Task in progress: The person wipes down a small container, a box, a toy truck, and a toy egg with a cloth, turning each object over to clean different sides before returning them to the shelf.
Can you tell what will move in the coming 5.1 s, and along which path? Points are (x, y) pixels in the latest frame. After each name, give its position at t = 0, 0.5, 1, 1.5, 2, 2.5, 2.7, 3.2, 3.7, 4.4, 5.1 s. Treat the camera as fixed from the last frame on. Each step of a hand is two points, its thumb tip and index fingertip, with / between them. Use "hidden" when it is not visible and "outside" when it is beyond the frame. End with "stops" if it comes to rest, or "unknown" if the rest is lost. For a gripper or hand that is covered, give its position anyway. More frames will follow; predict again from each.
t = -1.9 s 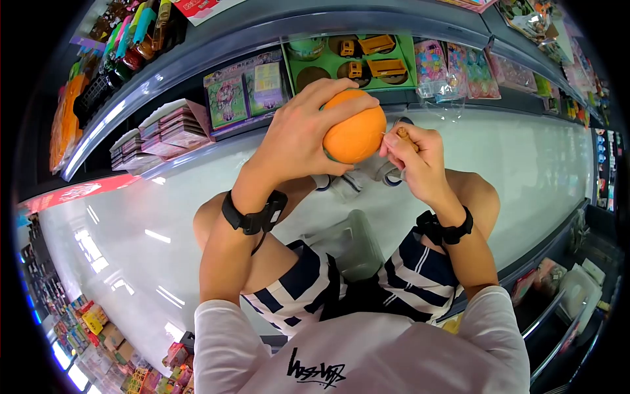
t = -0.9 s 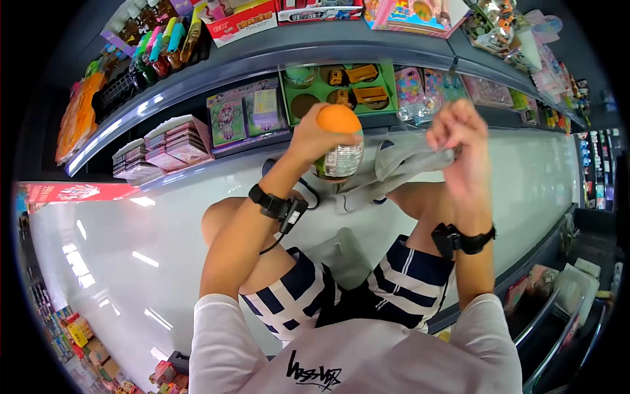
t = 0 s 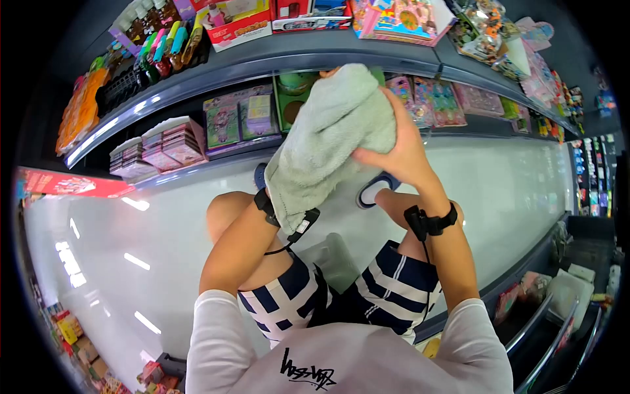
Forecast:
orange toy egg with green label: hidden hidden (352, 104) (341, 98) (330, 93) (352, 109) (361, 101) (368, 138) (374, 149) (363, 120) (372, 127)
light grey-green cloth: (330, 133) (362, 115) (381, 107) (364, 117) (355, 137) (410, 124) (382, 145) (400, 140) (413, 144) (389, 121) (404, 126)
left hand: (353, 136)/(353, 97) (364, 117)/(355, 70) (383, 106)/(364, 71) (366, 99)/(358, 74) (352, 105)/(333, 68) (365, 111)/(347, 76) (370, 113)/(359, 70) (375, 157)/(378, 79) (383, 145)/(383, 92) (371, 137)/(364, 80) (374, 148)/(373, 86)
right hand: (357, 153)/(381, 90) (416, 128)/(387, 106) (356, 150)/(376, 91) (407, 118)/(384, 98) (382, 173)/(366, 159) (399, 168)/(398, 141) (368, 178)/(365, 146) (411, 121)/(385, 115) (422, 129)/(395, 120) (362, 138)/(377, 109) (394, 116)/(391, 106)

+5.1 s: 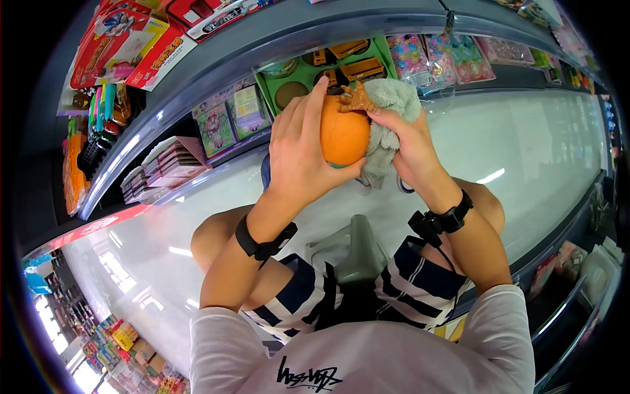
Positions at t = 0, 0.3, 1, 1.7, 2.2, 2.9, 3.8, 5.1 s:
orange toy egg with green label: (343, 132) (334, 128) (330, 130) (341, 149) (343, 161) (347, 164) (348, 176) (364, 148)
light grey-green cloth: (388, 123) (389, 117) (386, 150) (399, 154) stops
left hand: (355, 153)/(327, 75) (349, 150)/(314, 71) (348, 160)/(309, 67) (350, 184)/(322, 68) (341, 179)/(334, 81) (349, 174)/(344, 89) (352, 170)/(366, 136) (333, 140)/(339, 108)
right hand: (374, 108)/(370, 90) (388, 97)/(382, 83) (404, 146)/(408, 141) (390, 123)/(388, 107) (408, 134)/(399, 124) (402, 140)/(396, 130) (403, 156)/(390, 145) (408, 130)/(406, 116)

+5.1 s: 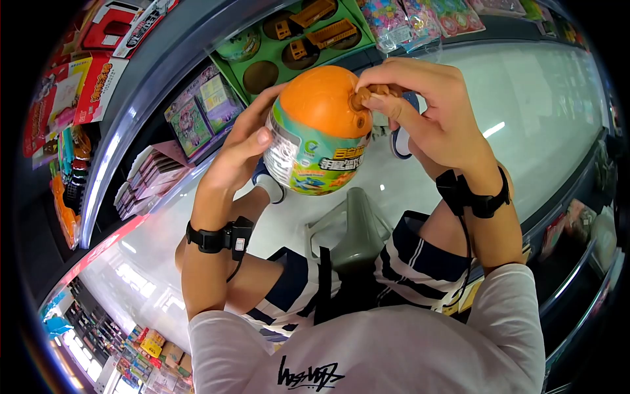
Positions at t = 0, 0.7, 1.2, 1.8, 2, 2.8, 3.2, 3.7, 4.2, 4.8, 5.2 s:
orange toy egg with green label: (318, 131) (344, 135) (336, 132) (324, 120) (321, 115) (336, 158) (321, 171) (296, 171) (272, 140) (282, 136) (277, 137)
left hand: (271, 131)/(291, 85) (330, 149)/(328, 102) (328, 148)/(323, 96) (333, 150)/(296, 87) (330, 150)/(292, 81) (352, 172)/(317, 114) (346, 189)/(288, 121) (328, 186)/(239, 124) (214, 127)/(238, 102) (220, 118)/(243, 116) (194, 133)/(230, 93)
right hand: (370, 98)/(364, 80) (361, 50)/(343, 58) (340, 66)/(338, 63) (348, 51)/(324, 58) (350, 33)/(321, 32) (349, 101)/(326, 91) (330, 160)/(310, 105) (315, 228)/(299, 74) (305, 116)/(286, 71) (325, 94)/(295, 97) (321, 76)/(279, 88)

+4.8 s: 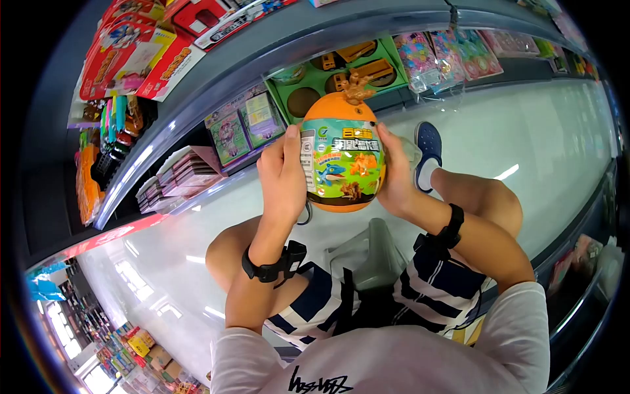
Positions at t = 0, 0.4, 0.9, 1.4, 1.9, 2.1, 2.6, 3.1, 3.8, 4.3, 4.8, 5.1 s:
orange toy egg with green label: (341, 152) (341, 150) (350, 140) (342, 146) (342, 148) (342, 149) (334, 163) (341, 180) (362, 174) (360, 187) (329, 147) (339, 148)
left hand: (292, 126)/(306, 130) (280, 129)/(305, 106) (320, 124)/(316, 87) (330, 125)/(314, 94) (351, 155)/(322, 100) (351, 154)/(326, 101) (343, 150)/(331, 114) (356, 190)/(342, 130) (350, 159)/(330, 127) (377, 179)/(349, 137) (304, 123)/(307, 107) (324, 130)/(309, 104)
right hand: (380, 122)/(354, 121) (382, 107)/(343, 111) (393, 96)/(353, 95) (378, 104)/(379, 88) (384, 121)/(395, 118) (385, 127)/(396, 125) (377, 143)/(384, 140) (375, 155)/(383, 148) (402, 97)/(375, 77) (383, 103)/(352, 96) (389, 127)/(364, 106) (373, 163)/(362, 114)

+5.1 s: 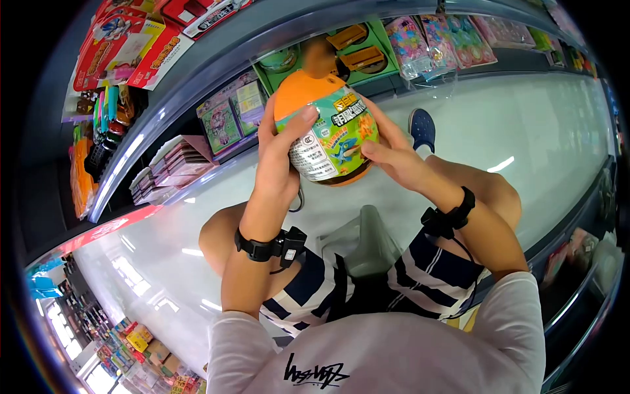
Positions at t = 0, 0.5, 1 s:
orange toy egg with green label: (326, 127) (323, 125) (307, 117)
left hand: (310, 109)/(297, 86) (306, 103)/(295, 84) (297, 99)/(272, 71)
right hand: (360, 141)/(350, 95) (356, 132)/(345, 93) (358, 99)/(328, 87)

